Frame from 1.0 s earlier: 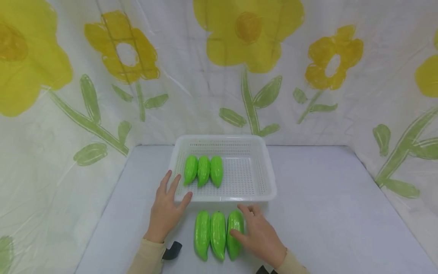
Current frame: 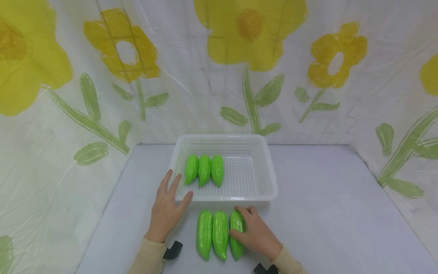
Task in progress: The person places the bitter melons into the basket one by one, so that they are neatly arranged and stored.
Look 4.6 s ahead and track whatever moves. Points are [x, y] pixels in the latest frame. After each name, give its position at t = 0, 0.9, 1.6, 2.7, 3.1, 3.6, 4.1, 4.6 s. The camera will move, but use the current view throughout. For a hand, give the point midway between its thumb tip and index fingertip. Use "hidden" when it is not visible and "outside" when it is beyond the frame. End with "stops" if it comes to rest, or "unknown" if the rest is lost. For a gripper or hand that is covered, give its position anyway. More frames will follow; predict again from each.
green bitter melon: [237, 234] [241, 236] [242, 189] [231, 166] [230, 169] stops
right hand: [228, 220] [231, 219] [234, 175] [224, 156] [222, 160] [222, 163] [220, 159] [220, 155]

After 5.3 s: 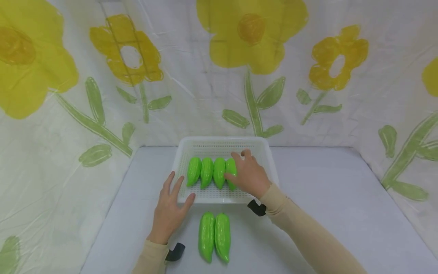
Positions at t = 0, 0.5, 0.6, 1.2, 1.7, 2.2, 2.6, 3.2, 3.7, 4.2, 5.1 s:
green bitter melon: [222, 237] [222, 237] [222, 237] [222, 237] [222, 235] [224, 231] [225, 233] [228, 222] [241, 180] [245, 163] [244, 169]
right hand: [225, 165] [225, 189] [224, 194] [216, 226] [214, 225] [216, 223] [216, 225] [219, 214] [232, 175] [236, 159] [235, 163]

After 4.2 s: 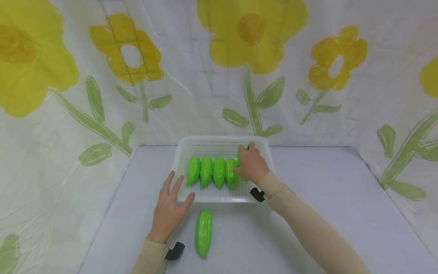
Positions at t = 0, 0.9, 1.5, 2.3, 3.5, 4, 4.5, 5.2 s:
green bitter melon: [244, 162] [243, 169] [245, 172] stops
left hand: [184, 185] [184, 186] [184, 185] [184, 186] [185, 186] [185, 185] [184, 186] [183, 194]
right hand: [235, 158] [234, 163] [235, 164] [235, 163] [257, 172] [257, 186] stops

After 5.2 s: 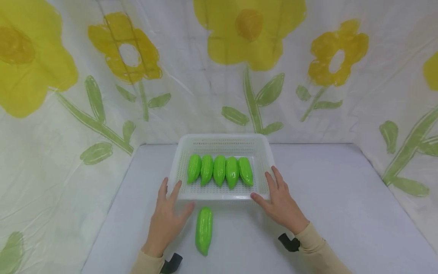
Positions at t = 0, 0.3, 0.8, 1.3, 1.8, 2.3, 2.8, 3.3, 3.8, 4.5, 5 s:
green bitter melon: [204, 230] [204, 230] [204, 230] [204, 230] [205, 229] [206, 230] [205, 233] [204, 242] [199, 221] [200, 189] [200, 166]
left hand: [183, 192] [185, 204] [190, 221] [206, 222] [210, 218] [209, 217] [209, 220] [210, 226] [202, 207] [202, 176] [201, 153]

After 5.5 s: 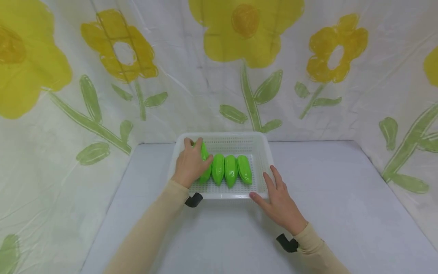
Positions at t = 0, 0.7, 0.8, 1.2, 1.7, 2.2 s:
green bitter melon: [201, 158] [239, 157] [245, 158] [257, 162] [256, 167] [257, 171]
left hand: [204, 146] [243, 148] [248, 149] [258, 150] [259, 155] [259, 157]
right hand: [256, 184] [255, 184] [256, 184] [259, 181] [262, 178] unknown

